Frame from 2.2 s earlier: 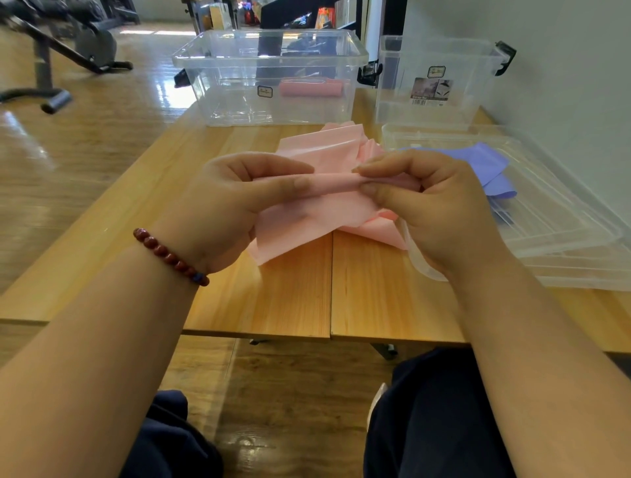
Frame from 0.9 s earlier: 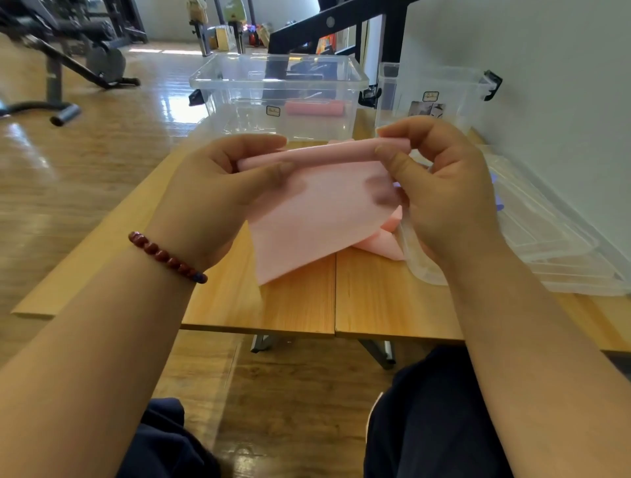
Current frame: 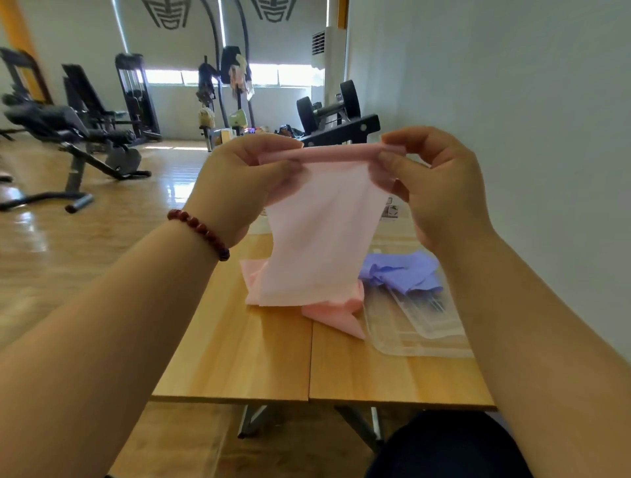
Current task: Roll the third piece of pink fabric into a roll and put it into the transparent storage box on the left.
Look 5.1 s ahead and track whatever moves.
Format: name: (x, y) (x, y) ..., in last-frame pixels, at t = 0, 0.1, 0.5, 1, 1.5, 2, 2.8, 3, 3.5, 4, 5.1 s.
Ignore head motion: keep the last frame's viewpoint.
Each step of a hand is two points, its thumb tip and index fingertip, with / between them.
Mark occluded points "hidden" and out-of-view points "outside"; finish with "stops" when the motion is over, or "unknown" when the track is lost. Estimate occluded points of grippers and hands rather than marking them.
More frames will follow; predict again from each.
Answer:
pink fabric strip: (323, 207) (325, 197) (323, 214) (313, 269) (306, 278) (302, 282) (304, 253) (313, 252) (305, 263) (297, 275) (300, 297)
left hand: (295, 166)/(302, 147) (299, 152)/(304, 130) (295, 153)/(303, 130) (287, 218)/(290, 206) (284, 234)/(287, 223) (281, 234)/(281, 227) (290, 194)/(290, 186) (295, 200)/(296, 187) (304, 216)/(297, 204) (292, 233)/(289, 222) (277, 272)/(283, 255)
right hand: (379, 156)/(382, 142) (386, 139)/(389, 123) (382, 140)/(386, 133) (354, 214)/(356, 204) (342, 232)/(342, 209) (335, 236)/(339, 213) (338, 189)/(335, 185) (343, 188)/(340, 183) (331, 216)/(336, 181) (321, 236)/(320, 215) (324, 259)/(323, 250)

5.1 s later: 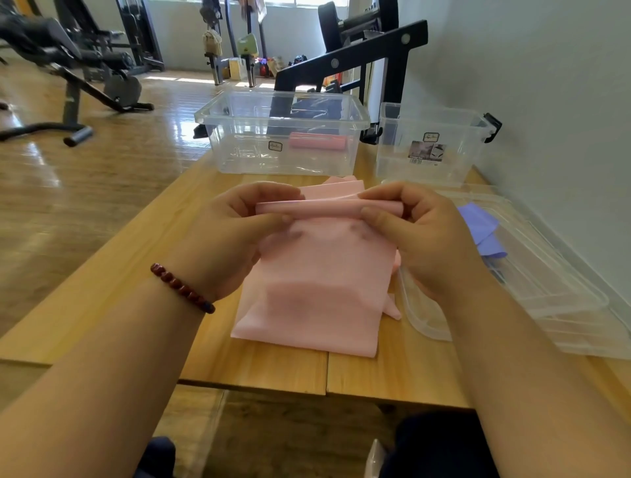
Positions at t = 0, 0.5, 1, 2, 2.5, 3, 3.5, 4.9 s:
pink fabric strip: (321, 258) (322, 259) (316, 261) (315, 259) (325, 268) (327, 267) (325, 262) (331, 244)
left hand: (291, 221)/(301, 198) (297, 220)/(305, 200) (314, 218)/(306, 202) (309, 225)/(316, 212) (310, 237)/(314, 222) (307, 238)/(306, 222) (303, 227)/(303, 213) (310, 231)/(309, 205)
right hand: (360, 207)/(361, 193) (353, 209)/(358, 194) (351, 221)/(351, 195) (341, 232)/(365, 153) (352, 229)/(353, 216) (356, 229)/(359, 210) (356, 236)/(361, 212) (360, 219)/(366, 203)

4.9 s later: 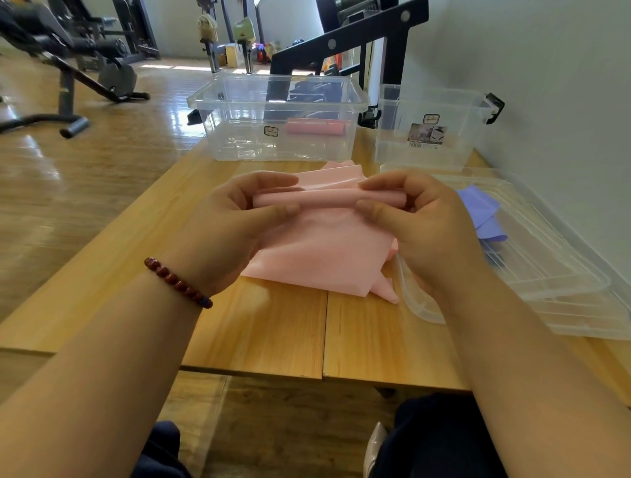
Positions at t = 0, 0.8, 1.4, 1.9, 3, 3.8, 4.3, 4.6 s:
pink fabric strip: (325, 229) (332, 213) (358, 212) (337, 236) (332, 234) (331, 232) (332, 228) (331, 226)
left hand: (303, 215)/(302, 188) (293, 204)/(299, 179) (304, 223)/(313, 225) (304, 192)/(308, 191) (302, 217)/(305, 182) (304, 212)/(310, 199) (303, 211)/(309, 198) (303, 213)/(307, 194)
right hand: (354, 202)/(360, 185) (367, 186)/(371, 171) (402, 174)/(406, 167) (367, 201)/(370, 188) (363, 203)/(365, 190) (358, 212)/(363, 193) stops

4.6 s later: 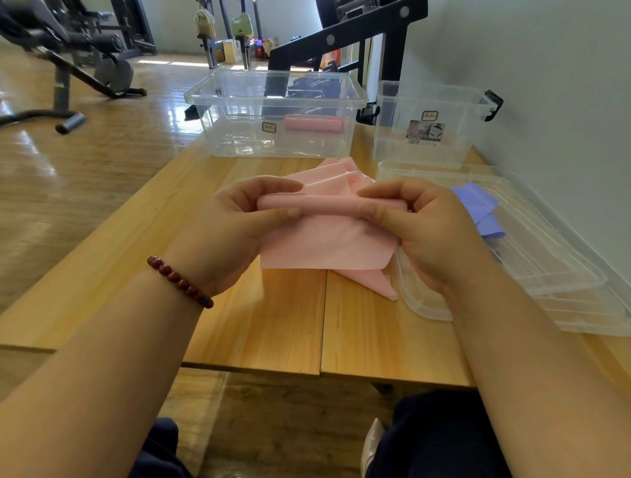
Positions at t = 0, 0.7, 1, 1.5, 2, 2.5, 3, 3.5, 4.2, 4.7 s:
pink fabric strip: (329, 222) (332, 215) (327, 213) (328, 208) (327, 202) (320, 182) (320, 183) (324, 203) (313, 193) (292, 179)
left hand: (301, 208)/(305, 190) (299, 211)/(304, 198) (294, 212)/(299, 190) (298, 213)/(297, 190) (298, 211)/(301, 186) (296, 200)/(300, 183) (271, 178)/(316, 182) (288, 193)/(294, 179) (289, 174)/(270, 159) (288, 179)/(300, 166)
right hand: (355, 207)/(360, 192) (357, 211)/(362, 192) (358, 206)/(358, 190) (355, 212)/(356, 188) (356, 209)/(358, 185) (371, 186)/(379, 157) (316, 209)/(312, 177) (359, 206)/(349, 184) (356, 204)/(363, 166) (303, 227)/(316, 179)

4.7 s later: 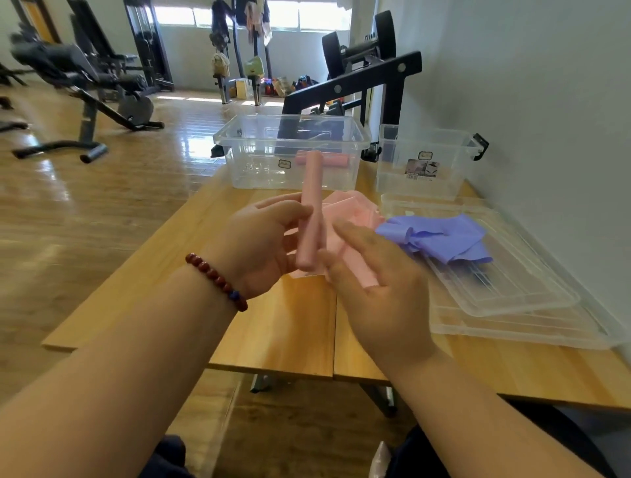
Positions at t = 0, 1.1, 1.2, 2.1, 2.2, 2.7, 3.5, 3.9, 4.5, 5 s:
pink fabric strip: (312, 212) (388, 70) (387, 58) (414, 129) (397, 158) (372, 214) (354, 223) (341, 241) stops
left hand: (309, 212)/(317, 202) (352, 16)/outside outside outside (351, 36)/outside (332, 133)/(335, 124) (317, 157)/(321, 145) (315, 183)/(315, 169) (308, 203)/(316, 182) (305, 199)/(311, 180)
right hand: (324, 250)/(333, 214) (458, 11)/outside outside outside (487, 8)/outside (421, 139)/(424, 115) (390, 160)/(395, 141) (375, 188)/(378, 178) stops

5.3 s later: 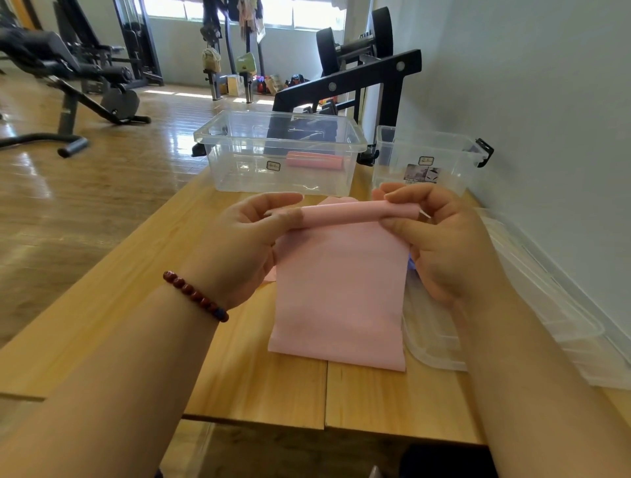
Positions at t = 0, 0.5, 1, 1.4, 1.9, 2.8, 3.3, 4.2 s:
pink fabric strip: (341, 268) (337, 265) (339, 268) (343, 265) (340, 261) (341, 261) (341, 259) (342, 251)
left hand: (299, 212)/(305, 199) (303, 214)/(305, 203) (301, 218)/(311, 200) (311, 222)/(313, 210) (305, 225)/(313, 206) (307, 230)/(309, 211) (309, 230)/(311, 215) (311, 233)/(313, 217)
right hand: (380, 219)/(386, 199) (375, 227)/(377, 200) (366, 228)/(370, 208) (368, 223)/(371, 213) (411, 179)/(378, 180) (371, 229)/(372, 217) (369, 230)/(369, 212) (366, 236)/(373, 215)

